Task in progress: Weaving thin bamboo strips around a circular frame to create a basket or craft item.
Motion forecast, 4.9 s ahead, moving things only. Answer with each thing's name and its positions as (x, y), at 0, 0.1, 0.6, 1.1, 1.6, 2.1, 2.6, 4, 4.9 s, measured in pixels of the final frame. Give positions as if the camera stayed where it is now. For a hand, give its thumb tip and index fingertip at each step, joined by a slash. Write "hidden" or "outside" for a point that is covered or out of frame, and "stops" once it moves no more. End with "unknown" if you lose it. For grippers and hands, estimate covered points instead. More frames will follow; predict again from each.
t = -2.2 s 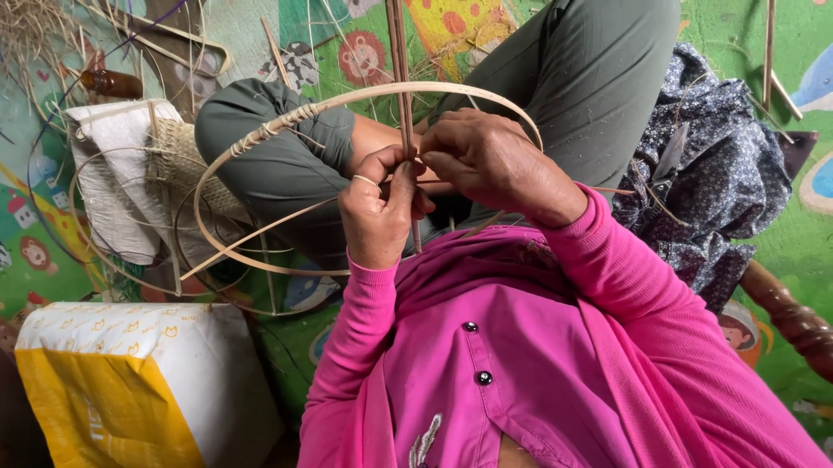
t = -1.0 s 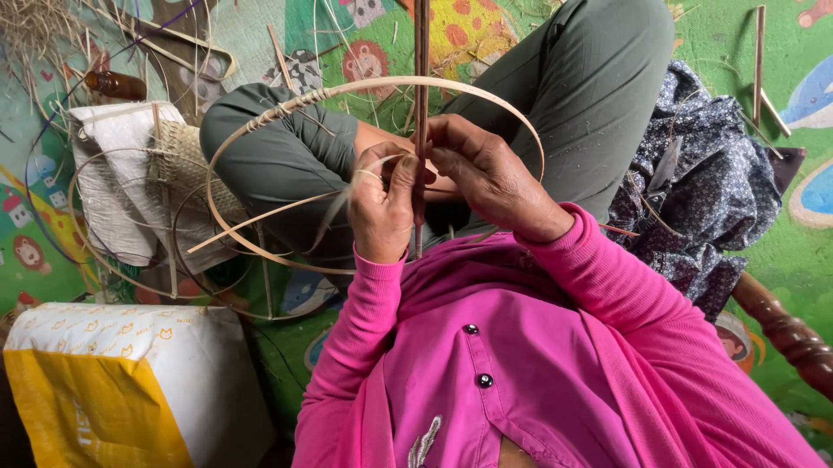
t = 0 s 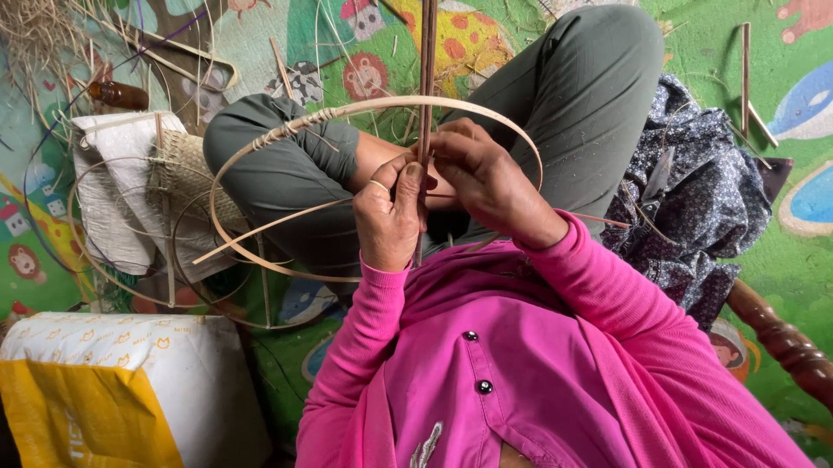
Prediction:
thin bamboo weaving strip: (431, 156) (431, 159) (434, 164) (412, 181) (419, 183) (361, 167) (353, 156) (429, 163) (408, 189)
left hand: (418, 165)/(423, 163) (417, 165)/(425, 162) (422, 167)/(425, 161) (428, 174)/(430, 168) (435, 176)/(429, 170) (424, 157)/(434, 179) (432, 162)/(421, 173) (423, 163)/(423, 154) (425, 166)/(424, 166)
right hand: (437, 161)/(416, 148) (439, 163)/(425, 148) (440, 165)/(439, 161) (432, 186)/(411, 184) (408, 250)/(385, 233) (446, 205)/(440, 209) (442, 164)/(415, 162) (438, 169)/(428, 168) (421, 232)/(422, 240)

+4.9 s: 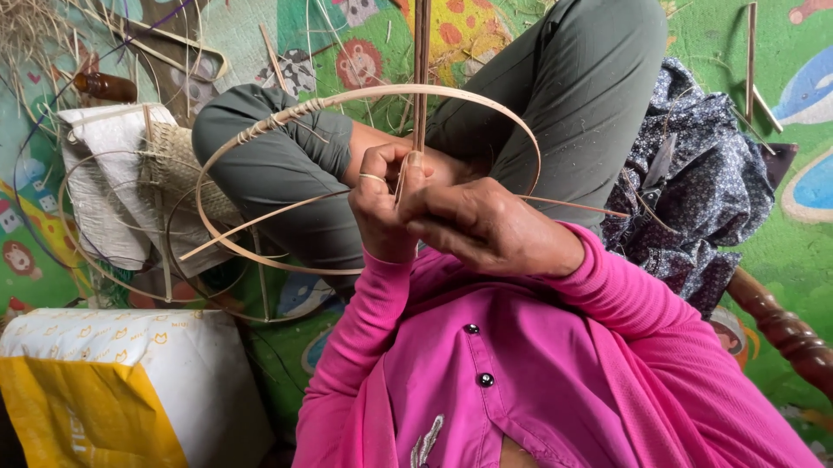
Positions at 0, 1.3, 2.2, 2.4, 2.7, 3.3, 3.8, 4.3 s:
thin bamboo weaving strip: (401, 185) (417, 143) (405, 175) (343, 188) (340, 165) (413, 140) (436, 158) (409, 186)
left hand: (420, 160)/(418, 160) (419, 155)/(403, 134) (424, 172)/(425, 159) (417, 155)/(427, 166) (421, 152)/(428, 168) (424, 158)/(399, 129) (422, 158)/(419, 149) (430, 160)/(421, 158)
right hand: (415, 229)/(416, 237) (428, 156)/(414, 157) (418, 215)/(393, 206) (444, 226)/(435, 235) (441, 159)/(417, 145) (435, 164)/(411, 163) (436, 172)/(427, 167) (426, 232)/(414, 227)

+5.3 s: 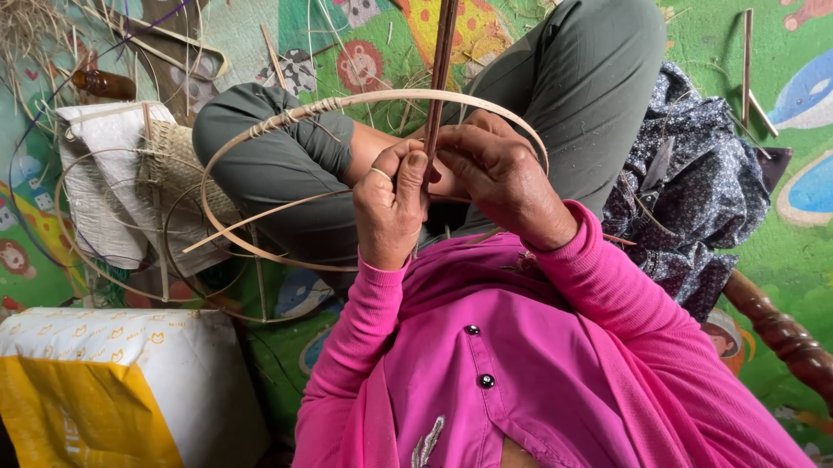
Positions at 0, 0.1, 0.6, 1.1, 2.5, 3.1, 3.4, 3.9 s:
thin bamboo weaving strip: (449, 135) (490, 97) (437, 155) (410, 185) (463, 121) (428, 164) (392, 167) (388, 131)
right hand: (442, 154)/(429, 140) (445, 153)/(434, 139) (446, 162)/(434, 153) (412, 214)/(405, 217) (447, 156)/(436, 150) (431, 171)/(423, 170) (445, 187)/(442, 207) (426, 158)/(405, 136)

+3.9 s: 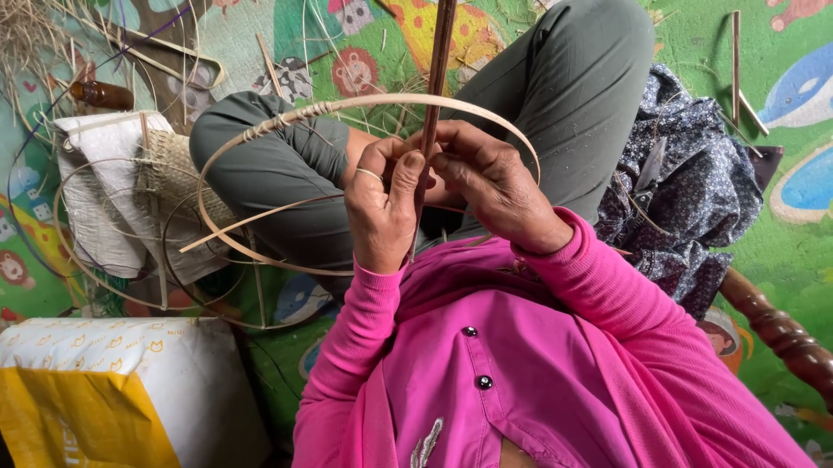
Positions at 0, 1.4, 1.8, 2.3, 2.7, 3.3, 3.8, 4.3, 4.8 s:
thin bamboo weaving strip: (384, 134) (415, 190) (396, 140) (412, 149) (414, 149) (456, 110) (436, 141) (437, 148) (424, 152)
left hand: (420, 149)/(424, 155) (434, 155)/(426, 152) (413, 151)/(417, 155) (415, 148)/(402, 155) (411, 143)/(405, 154) (416, 146)/(422, 139) (421, 151)/(428, 142) (420, 150)/(428, 143) (410, 140)/(404, 139)
right hand: (422, 160)/(400, 139) (428, 213)/(422, 220) (497, 143)/(501, 122) (440, 177)/(419, 150) (435, 164)/(414, 151) (438, 154)/(425, 150) (432, 147)/(427, 122) (445, 145)/(434, 144) (441, 168)/(432, 176)

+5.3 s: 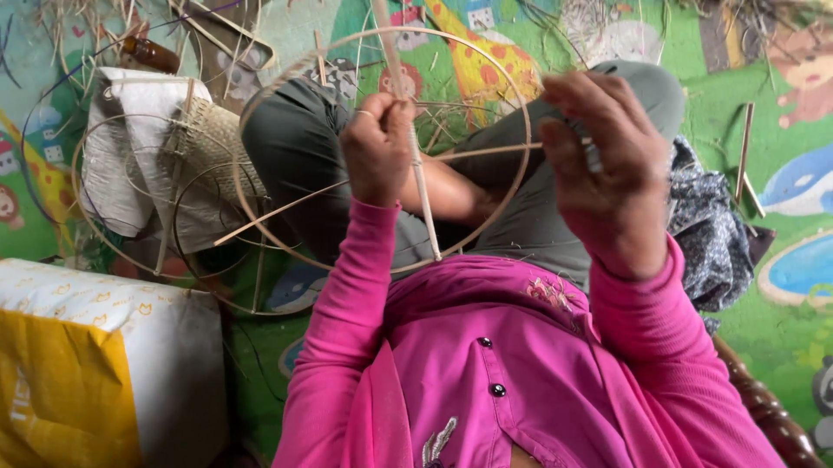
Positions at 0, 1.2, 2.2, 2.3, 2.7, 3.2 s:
round bamboo hoop frame with cross sticks: (414, 153) (421, 135) (405, 135) (411, 135) (414, 143) (415, 141)
thin bamboo weaving strip: (449, 104) (451, 81) (417, 78) (429, 82) (431, 86) (431, 88)
left hand: (404, 106)/(402, 108) (412, 82)/(415, 94) (386, 89)/(389, 91) (394, 92)/(395, 95) (397, 95)/(398, 104) (398, 97)/(402, 99)
right hand: (544, 119)/(543, 79) (513, 87)/(507, 46) (447, 247)/(445, 215) (448, 249)/(447, 216) (453, 249)/(444, 209) (456, 245)/(444, 207)

